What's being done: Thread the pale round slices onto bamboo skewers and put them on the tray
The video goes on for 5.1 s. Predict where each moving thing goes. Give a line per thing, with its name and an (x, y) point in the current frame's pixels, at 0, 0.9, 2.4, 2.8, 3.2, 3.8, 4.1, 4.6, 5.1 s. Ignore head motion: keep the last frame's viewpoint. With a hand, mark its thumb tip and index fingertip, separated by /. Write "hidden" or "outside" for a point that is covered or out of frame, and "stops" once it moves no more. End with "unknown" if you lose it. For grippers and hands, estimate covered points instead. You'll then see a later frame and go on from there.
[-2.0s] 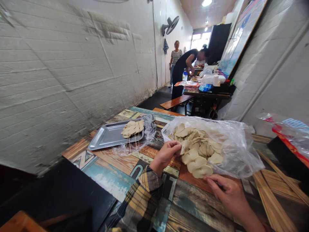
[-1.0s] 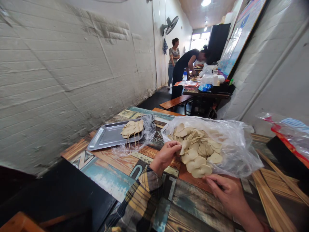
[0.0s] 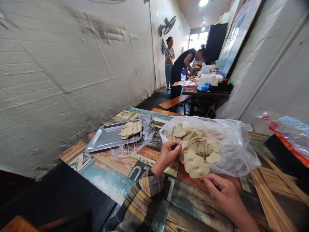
bamboo skewer loaded with pale slices: (194, 164) (194, 163) (192, 163) (193, 162) (194, 160) (190, 160) (182, 155) (186, 155) (118, 134)
left hand: (181, 146)/(182, 150) (186, 150)/(185, 147) (186, 149)/(181, 146) (184, 146)/(183, 144) (182, 144)/(183, 142) (182, 145)/(181, 146) (175, 142)/(174, 143) (158, 146)/(162, 147) (139, 182)/(142, 181)
right hand: (204, 179)/(201, 182) (203, 178)/(200, 182) (200, 180)/(197, 182) (201, 179)/(199, 183) (203, 177)/(200, 180) (198, 176)/(196, 180) (198, 187)/(196, 185) (193, 189)/(194, 184) (117, 148)/(121, 149)

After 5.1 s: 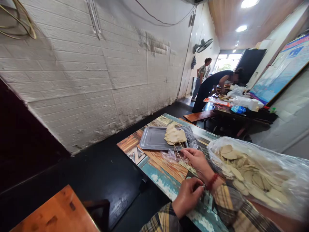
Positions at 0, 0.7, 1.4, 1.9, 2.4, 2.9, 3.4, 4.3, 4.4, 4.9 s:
left hand: (203, 191)/(204, 191) (202, 189)/(204, 194) (203, 187)/(204, 187) (223, 184)/(213, 180) outside/(299, 231) outside outside outside outside outside
right hand: (182, 150)/(181, 152) (173, 152)/(172, 155) (203, 171)/(199, 172) outside outside outside unknown

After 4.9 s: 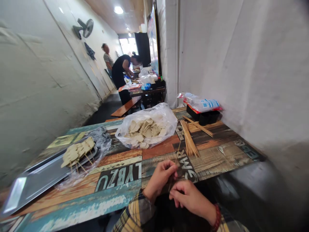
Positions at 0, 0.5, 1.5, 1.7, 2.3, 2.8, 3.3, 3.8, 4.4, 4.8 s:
thin bamboo skewer: (175, 166) (143, 157) (165, 156) (163, 151) (160, 152) (161, 152) (165, 152) (169, 152) (166, 152) (159, 164)
left hand: (178, 165)/(175, 170) (143, 164)/(144, 170) (125, 143)/(128, 147) (138, 138)/(140, 136) (140, 144)/(140, 137) (140, 144)/(142, 141) (137, 136)/(137, 132) (149, 136)/(148, 137) (141, 137)/(139, 138) (138, 138)/(138, 137)
right hand: (172, 185)/(172, 195) (189, 149)/(186, 143) (153, 139)/(149, 139) (155, 139)/(152, 141) (152, 141)/(150, 142) (153, 139)/(151, 141) (156, 136)/(154, 136) (159, 133)/(156, 134) (155, 138)/(153, 141) (151, 148)/(145, 144)

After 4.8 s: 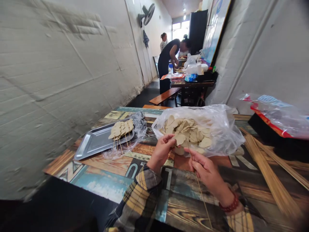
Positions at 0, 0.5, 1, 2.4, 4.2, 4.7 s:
thin bamboo skewer: (200, 189) (207, 193) (206, 192) (206, 189) stops
left hand: (178, 140)/(176, 138) (180, 144)/(177, 138) (179, 142)/(175, 137) (179, 145)/(179, 141) (178, 143)/(176, 148) (180, 143)/(178, 149)

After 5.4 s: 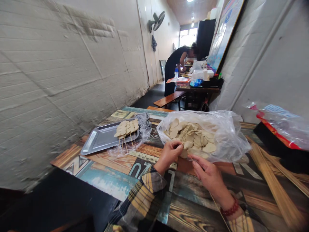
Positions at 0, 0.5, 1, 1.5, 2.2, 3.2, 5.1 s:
thin bamboo skewer: (209, 191) (209, 192) (201, 187) (197, 183) (199, 186) (207, 184) (227, 176)
pale round slice: (187, 146) (190, 147) (187, 145) (182, 142) (186, 146) (194, 148) (226, 141)
left hand: (184, 146)/(185, 151) (188, 147)/(187, 152) (187, 146)/(183, 148) (183, 141)/(181, 144) (187, 144)/(184, 150) (173, 133)/(173, 131) (215, 163)/(218, 164)
right hand: (193, 161)/(187, 157) (194, 159)/(189, 160) (190, 159)/(187, 161) (188, 161)/(184, 164) (188, 161)/(187, 167) (197, 155)/(193, 159) (229, 146)/(222, 149)

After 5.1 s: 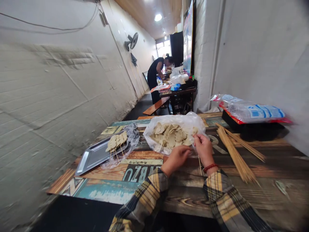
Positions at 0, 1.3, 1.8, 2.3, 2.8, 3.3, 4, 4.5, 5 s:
thin bamboo skewer: (199, 159) hidden (199, 159) (197, 160) (193, 163) (192, 163) (186, 169) (189, 174) (190, 174)
pale round slice: (194, 131) hidden (192, 131) (187, 134) (181, 137) (178, 141) (172, 150) stops
left hand: (189, 151)/(193, 152) (192, 142)/(191, 141) (166, 139)/(168, 139) (166, 141)/(166, 141) (165, 145)/(167, 144) (165, 141)/(162, 141) (161, 139)/(160, 139) stops

